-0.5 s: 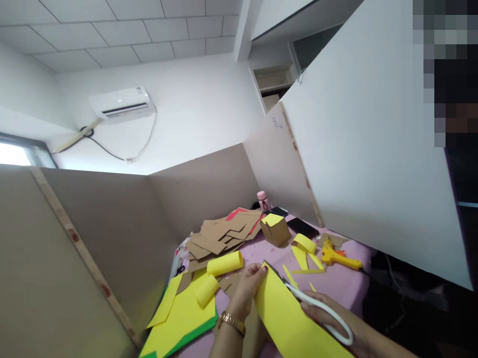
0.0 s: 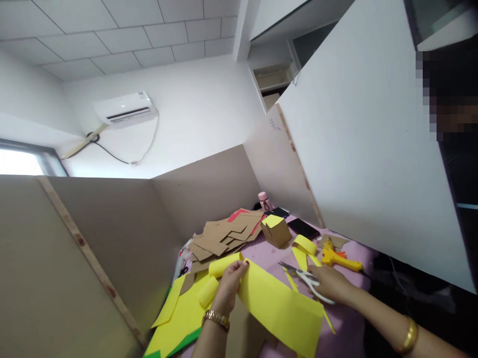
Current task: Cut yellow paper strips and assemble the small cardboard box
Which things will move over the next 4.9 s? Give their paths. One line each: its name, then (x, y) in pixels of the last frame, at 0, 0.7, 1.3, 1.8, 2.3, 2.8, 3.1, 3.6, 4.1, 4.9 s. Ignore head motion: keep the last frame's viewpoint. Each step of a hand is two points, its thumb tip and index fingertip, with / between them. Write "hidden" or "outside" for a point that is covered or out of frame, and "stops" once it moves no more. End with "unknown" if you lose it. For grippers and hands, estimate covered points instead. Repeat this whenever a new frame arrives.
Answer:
yellow rectangular paper sheet: (281, 308) (262, 318) (261, 331) (256, 334) (263, 348) outside outside outside outside outside
white-handled scissors: (305, 279) (303, 292) stops
left hand: (249, 261)/(248, 270) (216, 296)/(216, 304) (220, 314)/(218, 311) (211, 325)/(213, 327) (252, 334)/(254, 308) (234, 347)/(219, 323) (243, 333)/(249, 327) (252, 330)/(252, 334) (229, 315)/(227, 337) (242, 304)/(239, 300)
right hand: (306, 282)/(306, 279) (283, 282)/(291, 291) (282, 295)/(287, 292) (287, 296)/(289, 292) (282, 311)/(278, 296) outside outside (259, 342)/outside outside (305, 341)/outside

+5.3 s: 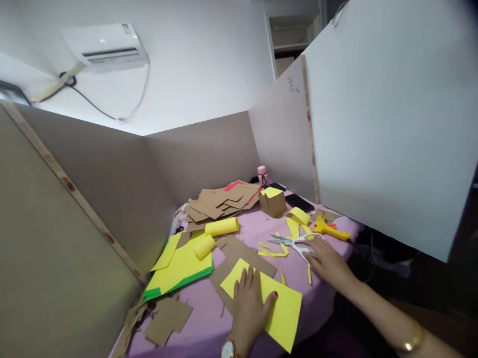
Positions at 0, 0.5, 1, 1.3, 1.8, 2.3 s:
yellow rectangular paper sheet: (263, 301) (255, 297) (256, 299) (256, 297) (246, 299) (247, 300)
white-handled scissors: (297, 244) (295, 246) (301, 305) (306, 308) (314, 312) (309, 319)
left hand: (273, 295)/(258, 272) (280, 349)/(273, 296) (255, 352)/(277, 313) (260, 337)/(274, 307) (247, 334)/(270, 296) (248, 346)/(277, 301)
right hand: (302, 254)/(300, 252) (303, 254)/(301, 246) (314, 309)/(306, 295) (322, 324)/(307, 293) (338, 341)/(314, 307) (356, 350)/(327, 314)

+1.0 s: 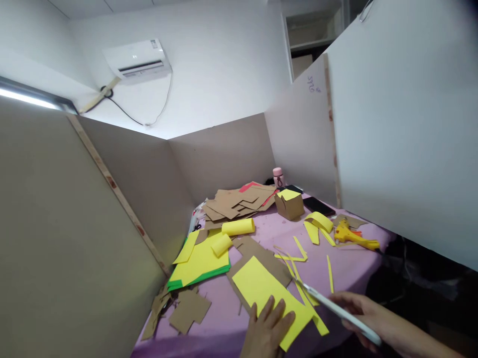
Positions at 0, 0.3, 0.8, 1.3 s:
white-handled scissors: (329, 303) (333, 305) (341, 317) (340, 322)
left hand: (271, 349)/(294, 314) (277, 336)/(291, 308) (264, 331)/(287, 296) (265, 342)/(294, 302)
right hand: (336, 315)/(326, 300) (345, 331)/(328, 298) (363, 352)/(335, 313) outside/(349, 322)

